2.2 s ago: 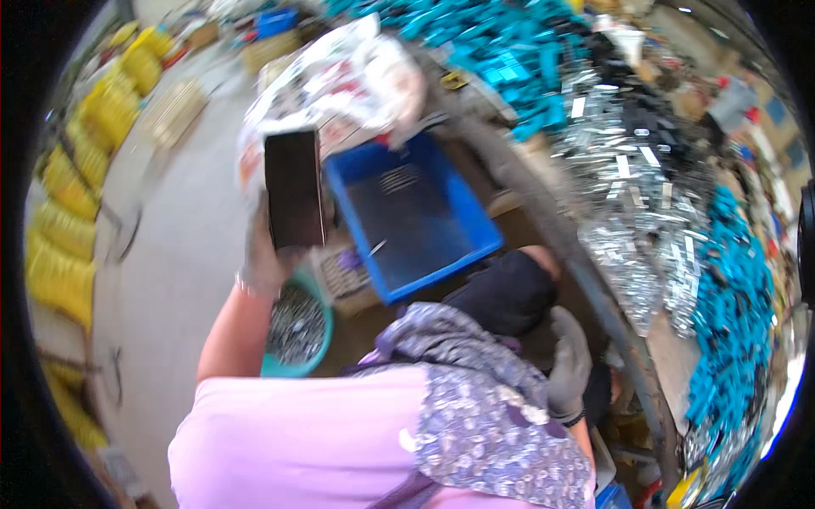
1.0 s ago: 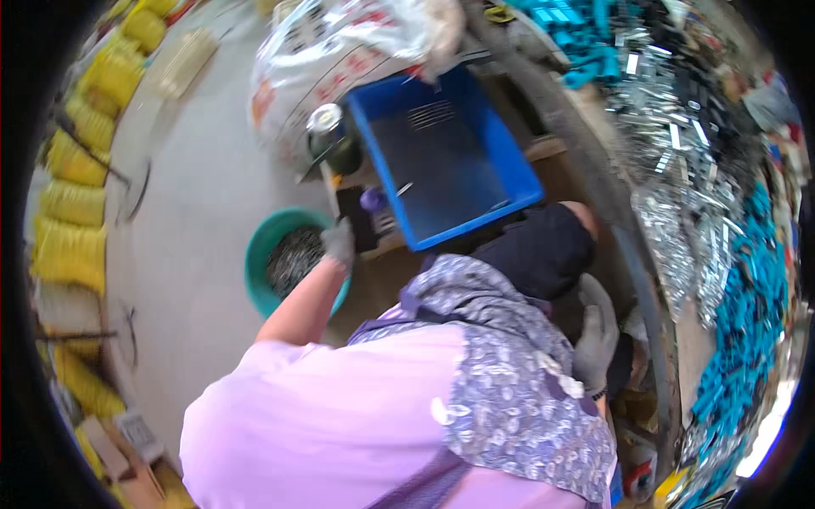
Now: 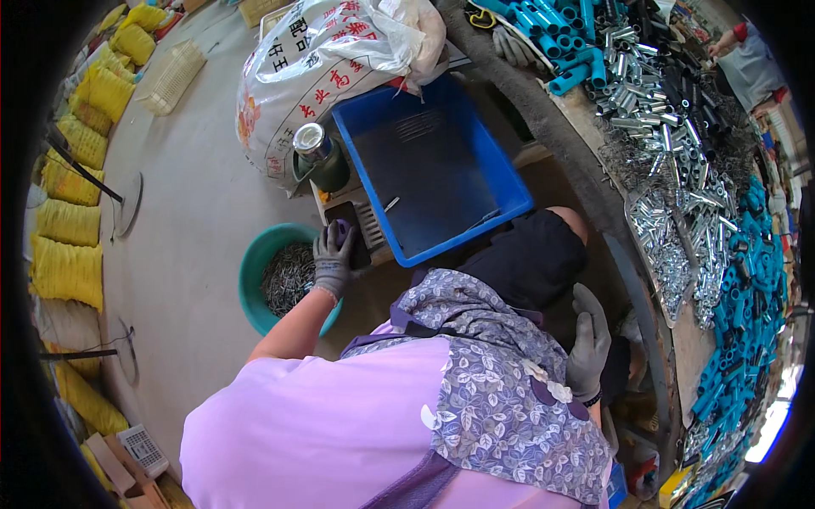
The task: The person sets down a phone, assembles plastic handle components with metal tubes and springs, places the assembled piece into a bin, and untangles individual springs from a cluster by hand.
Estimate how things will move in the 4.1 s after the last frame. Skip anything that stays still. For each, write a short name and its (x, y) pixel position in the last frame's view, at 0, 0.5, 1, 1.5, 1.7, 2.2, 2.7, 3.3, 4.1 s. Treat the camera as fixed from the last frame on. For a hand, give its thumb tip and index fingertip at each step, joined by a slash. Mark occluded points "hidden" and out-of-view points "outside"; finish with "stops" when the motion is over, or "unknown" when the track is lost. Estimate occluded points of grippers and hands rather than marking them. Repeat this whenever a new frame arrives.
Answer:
small purple object: (340, 230) (344, 212) hidden hidden hidden hidden hidden hidden hidden
left hand: (364, 270)/(355, 227) (369, 248)/(354, 209) (502, 228)/(519, 203) (734, 357)/(731, 356) (719, 311)/(727, 308) (642, 181)/(660, 167) (635, 170)/(651, 151) (636, 173)/(653, 157) (627, 163)/(643, 150)
right hand: (586, 316)/(580, 290) (591, 328)/(593, 304) (592, 363)/(598, 343) (687, 381)/(692, 371) (716, 331)/(722, 323) (720, 258)/(723, 257) (703, 244)/(704, 244) (710, 247)/(707, 246) (732, 202)/(733, 209)

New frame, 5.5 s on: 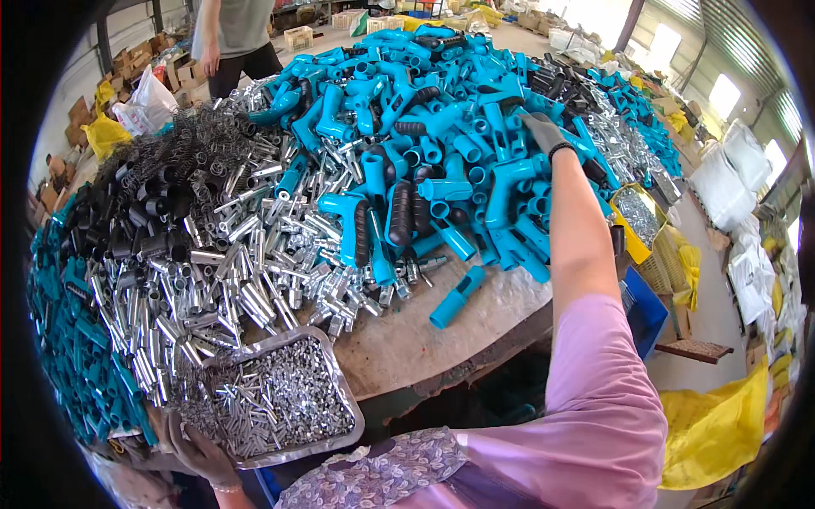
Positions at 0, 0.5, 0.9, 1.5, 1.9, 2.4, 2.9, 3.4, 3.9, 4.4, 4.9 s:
slotted silver metal tube: hidden hidden hidden hidden hidden (314, 351) (370, 499) (340, 492) (326, 491) outside outside
small wire spring: hidden hidden hidden hidden hidden hidden hidden hidden (252, 346) outside hidden
bunch of teal plastic housings: (499, 127) (465, 134) (468, 221) (449, 245) (449, 245) (449, 245) (449, 245) hidden hidden hidden hidden
left hand: (183, 431)/(171, 417) (186, 420)/(171, 405) (183, 422)/(170, 408) (187, 420)/(174, 408) (192, 418)/(179, 410) (246, 286)/(238, 266) (351, 507)/(328, 473) (341, 490)/(350, 484) (320, 502)/(322, 497) outside outside
right hand: (518, 117)/(530, 115) (477, 144)/(484, 117) (494, 231)/(500, 203) (351, 305)/(336, 283) (265, 289)/(268, 271) (333, 364)/(326, 337) (385, 503)/(373, 489) (323, 482)/(333, 478) (250, 335)/(248, 319) (322, 508)/(306, 501) outside

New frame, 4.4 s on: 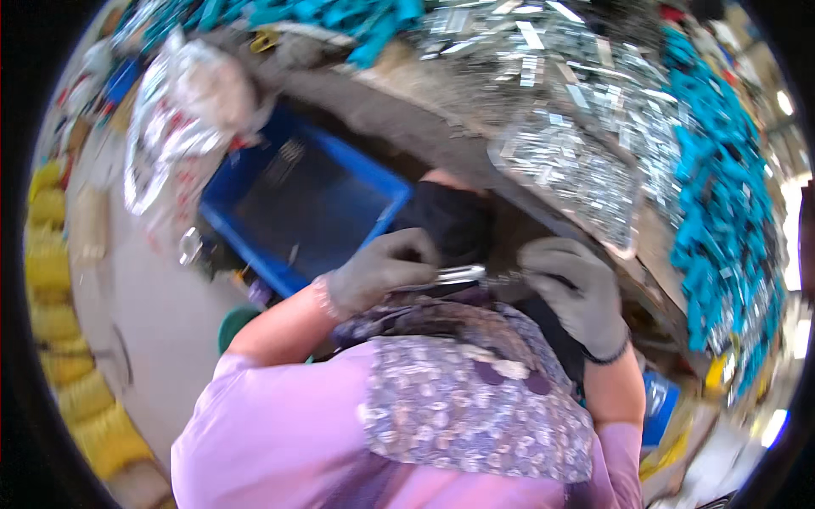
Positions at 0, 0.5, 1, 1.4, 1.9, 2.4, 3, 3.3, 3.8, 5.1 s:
slotted silver metal tube: (458, 275) (442, 301) (337, 196) (375, 201) (383, 211) (454, 295) (494, 328) (499, 329) (512, 321) (516, 305)
thin metal rod with thick end: hidden (379, 225) (379, 225) (391, 218) (403, 244) (508, 351) (557, 334) (544, 327) (539, 324) hidden
left hand: (431, 274)/(430, 269) (425, 295)/(438, 279) (341, 222)/(350, 219) (396, 229)/(378, 208) (382, 256)/(379, 253) (434, 317)/(445, 290) (469, 333)/(474, 316) (476, 338)/(478, 319) (486, 329)/(487, 311) (493, 314)/(493, 300)
right hand: (535, 283)/(530, 263) (454, 304)/(458, 289) (534, 259)/(534, 245) (524, 272)/(520, 257) (461, 269)/(462, 235) (509, 354)/(508, 346) (557, 332)/(561, 332) (526, 330)/(533, 326) (552, 312)/(540, 314) (542, 299)/(534, 297)

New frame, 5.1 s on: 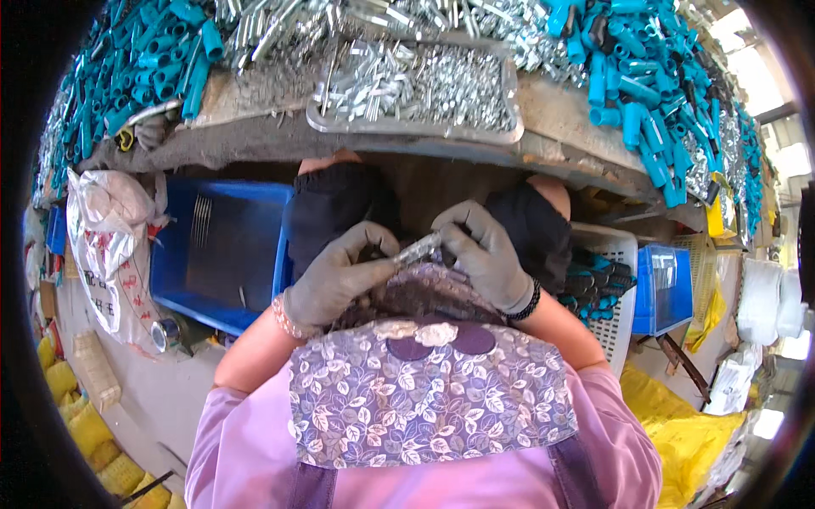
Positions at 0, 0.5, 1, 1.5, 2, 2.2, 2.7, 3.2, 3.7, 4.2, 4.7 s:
slotted silver metal tube: (418, 249) (379, 239) (383, 245) (383, 258) hidden hidden hidden hidden hidden hidden hidden
thin metal rod with thick end: hidden hidden (340, 291) (335, 301) (352, 296) (347, 294) (334, 287) (330, 297) (333, 310) (341, 302) (338, 280)
teal plastic handle tube: hidden (639, 86) (629, 90) (470, 226) (398, 274) (390, 272) (369, 221) (358, 229) (358, 258) (378, 237) (358, 196)
left hand: (393, 270)/(392, 255) (352, 261)/(355, 246) (351, 267)/(359, 249) (351, 272)/(351, 265) (365, 264)/(370, 252) (370, 256)/(372, 243) (358, 234)/(376, 216) (353, 248)/(368, 227) (350, 269)/(374, 246) (370, 262)/(381, 230) (349, 224)/(369, 195)
right hand: (443, 231)/(438, 232) (629, 101)/(633, 97) (651, 101)/(643, 79) (498, 220)/(486, 207) (421, 262)/(415, 253) (407, 261)/(401, 252) (442, 102)/(440, 86) (390, 215)/(385, 209) (384, 257)/(382, 247) (399, 225)/(392, 195) (474, 93)/(469, 81)

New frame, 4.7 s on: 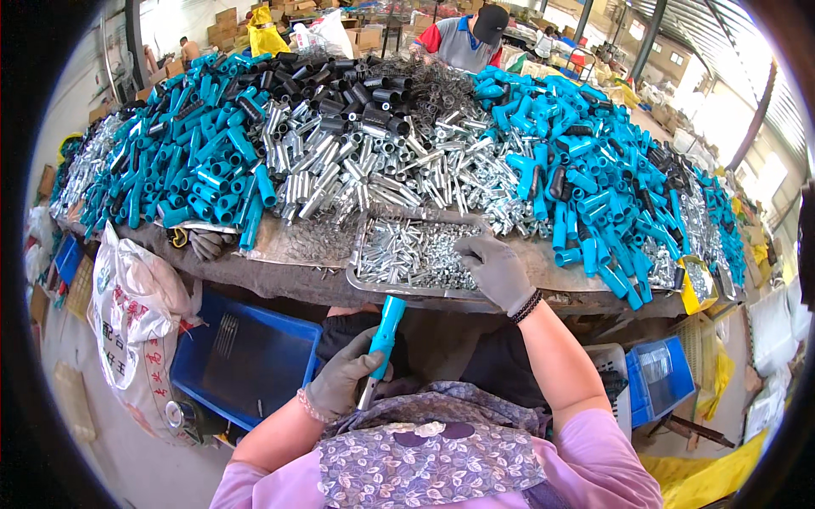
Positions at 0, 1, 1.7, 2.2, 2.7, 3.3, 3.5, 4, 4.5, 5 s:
thin metal rod with thick end: (367, 394) (389, 401) (380, 412) (375, 420) (366, 402) (374, 393) (377, 374) (368, 384) (360, 394) (351, 404)
teal plastic handle tube: (385, 336) (407, 339) (393, 359) (387, 372) (373, 339) (373, 333) (363, 315) (390, 384) (372, 371) (369, 348)
black grip sleeve: hidden hidden hidden hidden hidden hidden hidden (386, 132) (389, 123) (443, 271)
left hand: (379, 354)/(390, 337) (393, 352)/(407, 329) (380, 377)/(388, 349) (372, 359)/(400, 371) (347, 323)/(395, 326) (346, 330)/(387, 333) (337, 310)/(371, 311) (369, 381)/(405, 384) (351, 368)/(387, 372) (350, 342)/(383, 352)
right hand: (465, 260)/(461, 251) (407, 358)/(416, 348) (387, 376)/(391, 351) (460, 260)/(455, 252) (396, 347)/(398, 339) (383, 369)/(378, 371) (367, 391)/(368, 403) (385, 384)/(375, 378) (406, 123)/(405, 112) (474, 236)/(461, 256)

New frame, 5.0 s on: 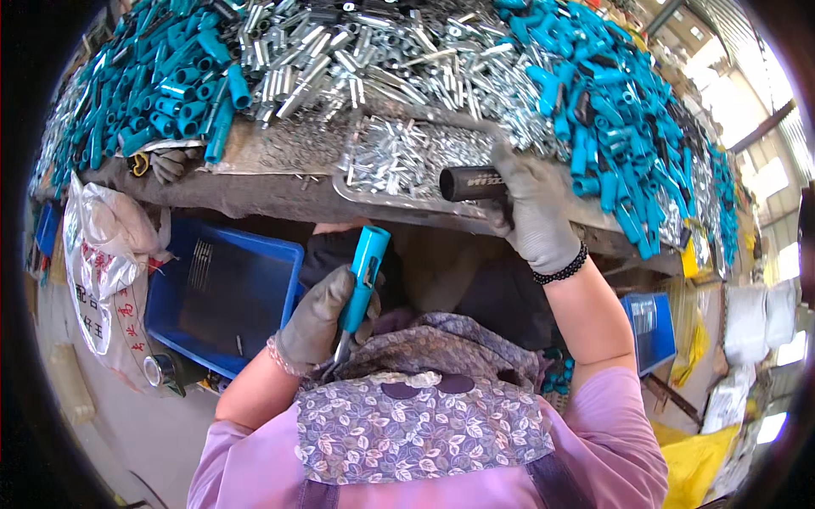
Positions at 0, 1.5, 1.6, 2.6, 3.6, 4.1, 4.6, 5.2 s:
teal plastic handle tube: (363, 277) (373, 288) (373, 287) (297, 162) (311, 172) (310, 180) (318, 169) (317, 170)
black grip sleeve: (474, 183) (354, 280) (353, 278) (300, 115) (319, 114) (318, 123) (320, 108) (316, 110)
teal pistol-shaped housing with black grip: (551, 92) (551, 92) (551, 92) hidden hidden (547, 74) hidden hidden
left hand: (340, 273)/(378, 281) (363, 311)/(388, 284) (360, 310)/(387, 286) (275, 158)/(322, 164) (283, 178)/(342, 184) (281, 181)/(337, 196) (291, 171)/(347, 185) (288, 176)/(347, 183)
right hand: (503, 145)/(483, 169) (378, 298)/(364, 262) (376, 298)/(363, 261) (505, 53)/(499, 49) (511, 72)/(521, 71) (528, 86)/(533, 86) (496, 12)/outside (491, 57)/(485, 51)

